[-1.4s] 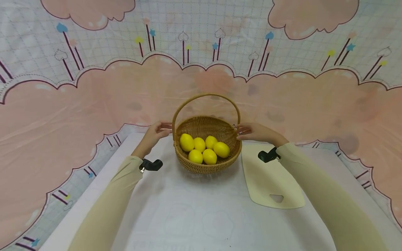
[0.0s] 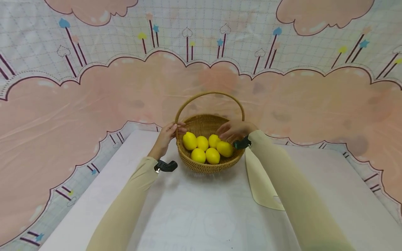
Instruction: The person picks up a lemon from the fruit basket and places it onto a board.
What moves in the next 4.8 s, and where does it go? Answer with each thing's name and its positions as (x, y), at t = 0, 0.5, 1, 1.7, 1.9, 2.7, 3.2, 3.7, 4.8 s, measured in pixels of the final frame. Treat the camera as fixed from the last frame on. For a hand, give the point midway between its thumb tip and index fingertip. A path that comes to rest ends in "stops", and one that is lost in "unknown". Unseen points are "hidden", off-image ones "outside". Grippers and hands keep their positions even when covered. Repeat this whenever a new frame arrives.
yellow lemon: (225, 149) (225, 149) (224, 149) (224, 149) (224, 149) (220, 147) (218, 144) stops
left hand: (177, 124) (176, 125) (176, 125) (176, 125) (177, 125) (176, 125) (176, 125) (176, 126) (179, 114)
right hand: (214, 135) (213, 139) (215, 144) (216, 146) (217, 147) (212, 141) stops

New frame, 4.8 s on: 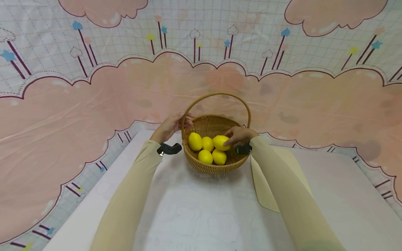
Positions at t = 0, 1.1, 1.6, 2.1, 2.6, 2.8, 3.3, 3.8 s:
yellow lemon: (222, 143) (226, 135) (237, 133) (257, 133) (270, 138) (269, 142) (275, 146) (272, 149)
right hand: (218, 141) (223, 133) (235, 132) (252, 133) (266, 138) (265, 142) (271, 146) (268, 149)

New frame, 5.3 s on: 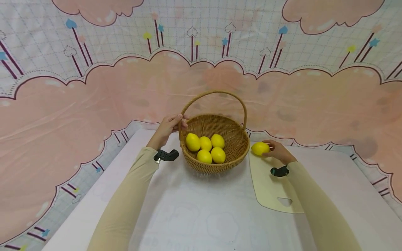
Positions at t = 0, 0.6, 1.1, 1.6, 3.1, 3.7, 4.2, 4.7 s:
right hand: (257, 148) (258, 149) (257, 148) (258, 148) (267, 145) (258, 121) (230, 127) (214, 133)

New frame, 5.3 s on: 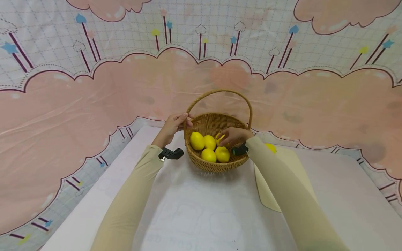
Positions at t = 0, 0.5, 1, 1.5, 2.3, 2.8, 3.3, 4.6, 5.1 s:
right hand: (214, 142) (217, 144) (219, 147) (217, 150) (219, 153) (218, 153) (221, 152) (224, 151) (221, 146)

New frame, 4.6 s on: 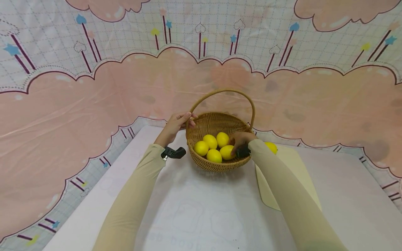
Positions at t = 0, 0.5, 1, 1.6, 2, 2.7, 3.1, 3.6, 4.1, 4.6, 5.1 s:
yellow lemon: (228, 152) (226, 146) (222, 143) (221, 140) (220, 134) (227, 125) (240, 127) (259, 132) (272, 136) (284, 142) (293, 144)
right hand: (225, 150) (222, 145) (218, 141) (217, 139) (216, 133) (224, 125) (237, 126) (256, 131) (268, 136) (281, 140) (289, 143)

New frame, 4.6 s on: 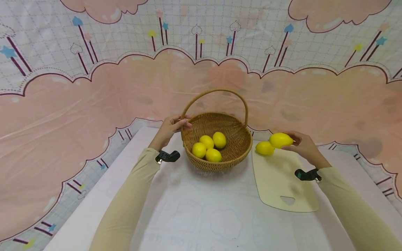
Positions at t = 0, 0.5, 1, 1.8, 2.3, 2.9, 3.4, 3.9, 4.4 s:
yellow lemon: (281, 141) (290, 143) (291, 148) (289, 151) stops
right hand: (277, 139) (286, 142) (288, 146) (285, 150) (285, 150) stops

